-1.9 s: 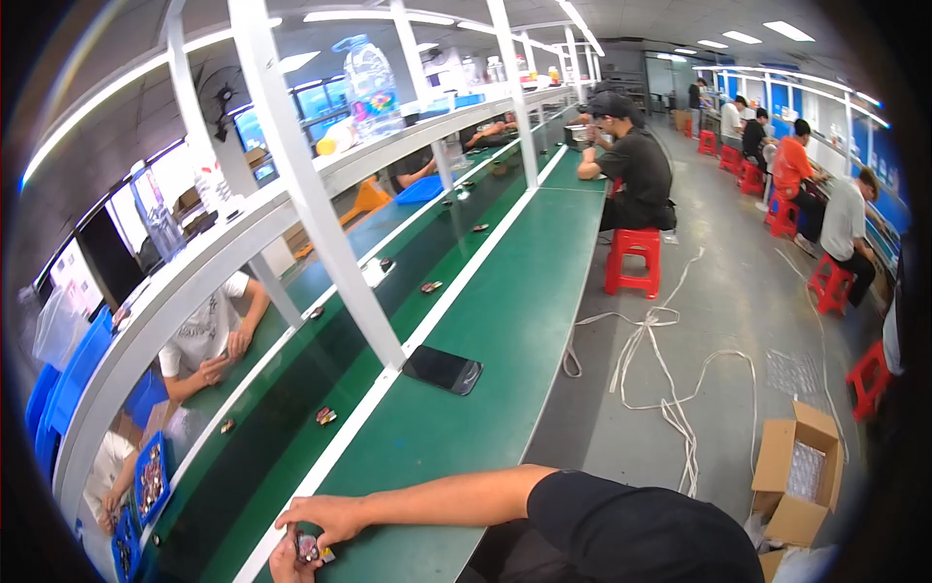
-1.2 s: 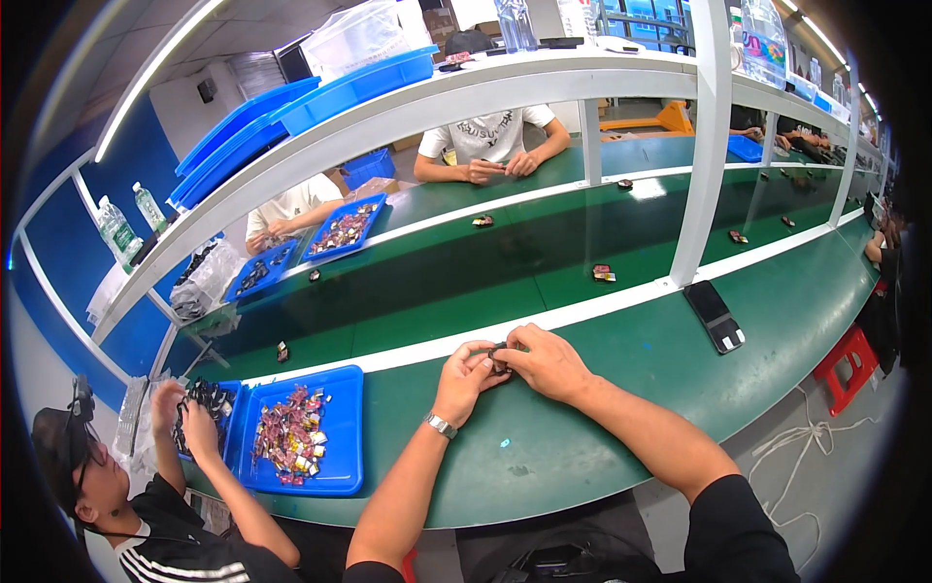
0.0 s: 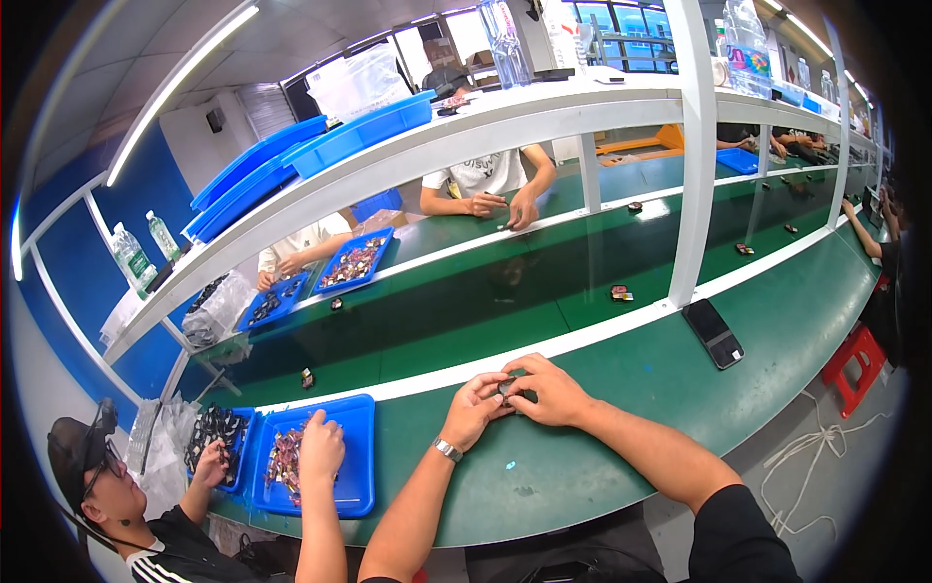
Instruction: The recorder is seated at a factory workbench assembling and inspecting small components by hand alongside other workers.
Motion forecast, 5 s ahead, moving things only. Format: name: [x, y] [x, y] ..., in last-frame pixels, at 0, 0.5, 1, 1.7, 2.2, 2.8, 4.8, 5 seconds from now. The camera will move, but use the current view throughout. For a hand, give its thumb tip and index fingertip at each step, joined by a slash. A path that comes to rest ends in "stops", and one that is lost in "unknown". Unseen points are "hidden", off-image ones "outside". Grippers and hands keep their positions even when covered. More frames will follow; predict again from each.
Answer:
small black casing with pink circuit board: [507, 388] [501, 388] [502, 386] [504, 387] [501, 391] [503, 392] [576, 316] [576, 316]
small black casing with pink circuit board: [307, 377] [307, 377] [307, 377] [307, 377] [307, 377] [307, 377] [307, 377] [256, 395]
left hand: [502, 397]/[506, 377] [496, 390]/[501, 376] [498, 392]/[501, 377] [495, 388]/[500, 372] [496, 390]/[500, 374] [496, 386]/[497, 377] [536, 399]/[533, 394] [537, 401]/[534, 402]
right hand: [515, 402]/[512, 396] [508, 397]/[504, 390] [508, 399]/[504, 391] [512, 387]/[509, 379] [509, 392]/[507, 384] [510, 388]/[510, 376] [377, 375]/[392, 348] [374, 373]/[384, 348]

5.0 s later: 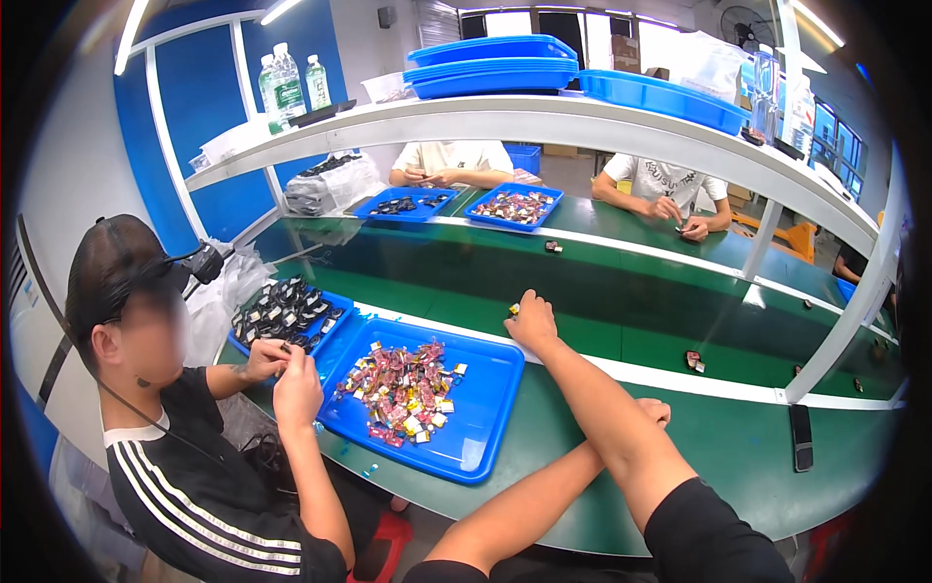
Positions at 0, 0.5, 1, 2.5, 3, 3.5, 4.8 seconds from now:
small black casing with pink circuit board: [514, 310] [704, 348] [737, 422] [731, 409] [739, 407] [737, 404] [745, 395]
left hand: [659, 424]/[656, 423] [656, 410]/[654, 406] [633, 381]/[642, 394] [640, 409]/[648, 392] [645, 405]/[651, 388] [645, 402]/[650, 387] [637, 393]/[644, 381]
right hand: [504, 324]/[525, 304] [656, 353]/[671, 339] [650, 426]/[657, 388] [653, 417]/[650, 410] [653, 415]/[651, 405] [654, 410]/[652, 403] [655, 407]/[656, 396]

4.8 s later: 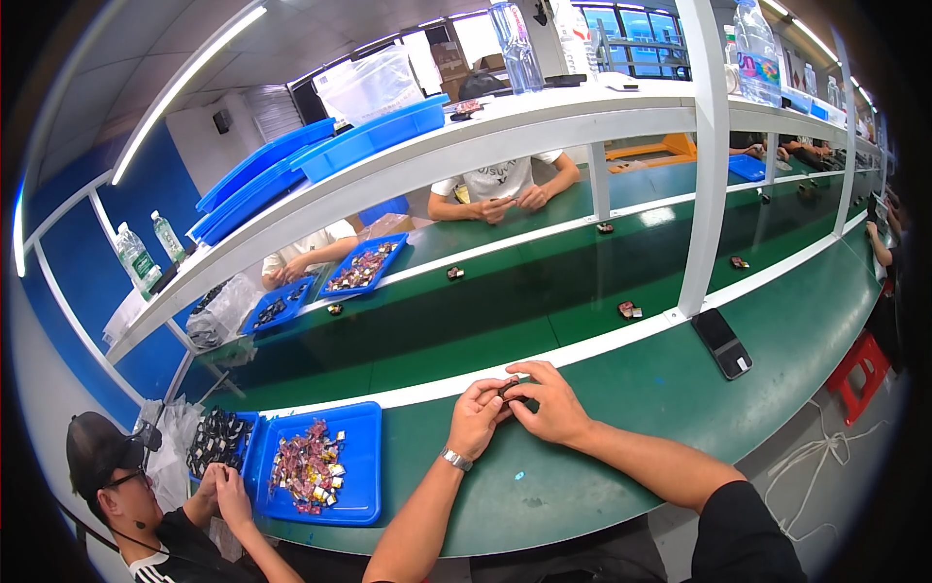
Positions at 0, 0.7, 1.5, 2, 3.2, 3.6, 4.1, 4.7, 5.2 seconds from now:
small black casing with pink circuit board: [510, 392] [509, 389] [512, 397] [512, 399] [514, 401] [511, 400] [507, 401] [539, 332] [577, 323]
left hand: [498, 397]/[502, 382] [502, 395]/[502, 380] [504, 396]/[506, 383] [506, 399]/[510, 385] [505, 398]/[509, 386] [504, 398]/[507, 385] [498, 398]/[499, 383] [513, 396]/[517, 385] [536, 408]/[540, 404]
right hand: [516, 403]/[510, 394] [515, 401]/[508, 393] [518, 403]/[516, 393] [520, 402]/[520, 395] [522, 394]/[519, 389] [517, 400]/[517, 392] [510, 407]/[510, 392] [537, 342]/[539, 317] [459, 359]/[458, 345]

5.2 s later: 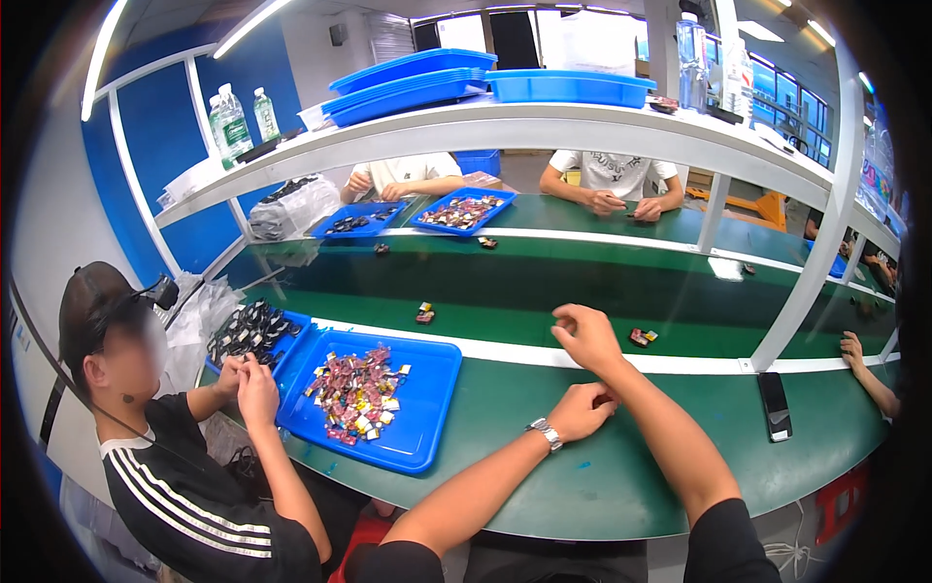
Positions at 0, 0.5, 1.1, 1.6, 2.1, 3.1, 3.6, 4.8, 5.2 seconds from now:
small black casing with pink circuit board: [425, 313] [425, 313] [524, 321] [629, 408] [618, 373] [607, 388] stops
left hand: [611, 404]/[613, 401] [623, 410]/[623, 410] [610, 404]/[612, 400] [591, 376]/[598, 382] [586, 371]/[590, 355] [586, 389]/[596, 375] [589, 392]/[596, 372] [587, 386]/[592, 383] [582, 387]/[590, 376]
right hand: [556, 332]/[558, 318] [436, 332]/[446, 299] [530, 323]/[524, 291] [616, 406]/[600, 369] [614, 379]/[613, 358] [604, 403]/[606, 394] [601, 398]/[601, 390] stops

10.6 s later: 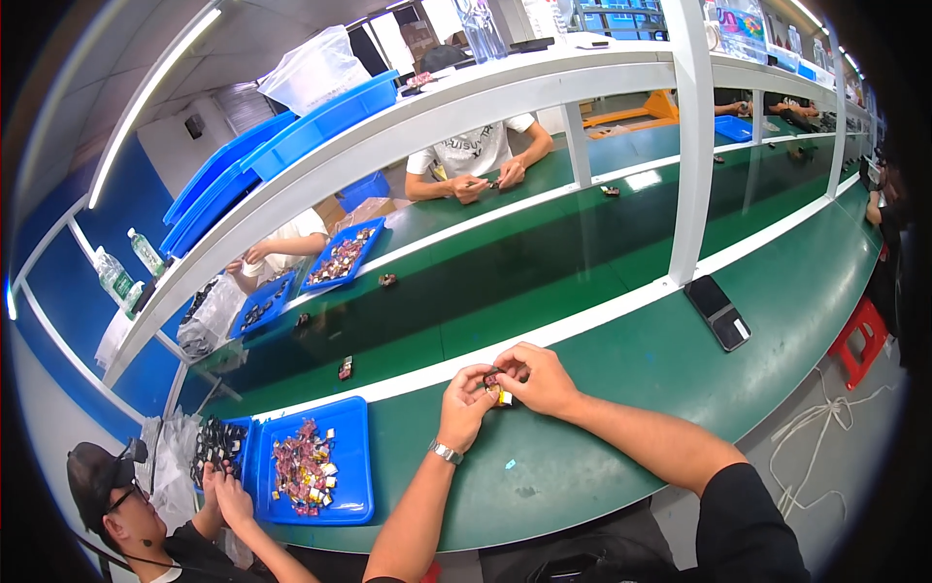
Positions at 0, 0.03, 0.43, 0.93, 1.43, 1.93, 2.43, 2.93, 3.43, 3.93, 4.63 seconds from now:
small black casing with pink circuit board: [495, 385] [496, 384] [508, 348] [559, 332] stops
small black casing with pink circuit board: [347, 367] [347, 367] [347, 367] [347, 367] [367, 357] [477, 357] [485, 383] [493, 382] stops
left hand: [496, 392]/[489, 368] [497, 391]/[489, 367] [478, 374]/[474, 358] [477, 362]/[476, 352] [373, 360]/[354, 357] [477, 363]/[464, 329] [492, 369]/[486, 343] [494, 362]/[502, 351] [499, 365]/[503, 354] [507, 381]/[506, 356] [502, 374]/[502, 353]
right hand: [500, 376]/[499, 366] [500, 376]/[499, 365] [533, 317]/[537, 309] [553, 296]/[557, 293] [523, 354]/[523, 352] [524, 340]/[521, 333] [517, 364]/[516, 356] [519, 376]/[508, 370] stops

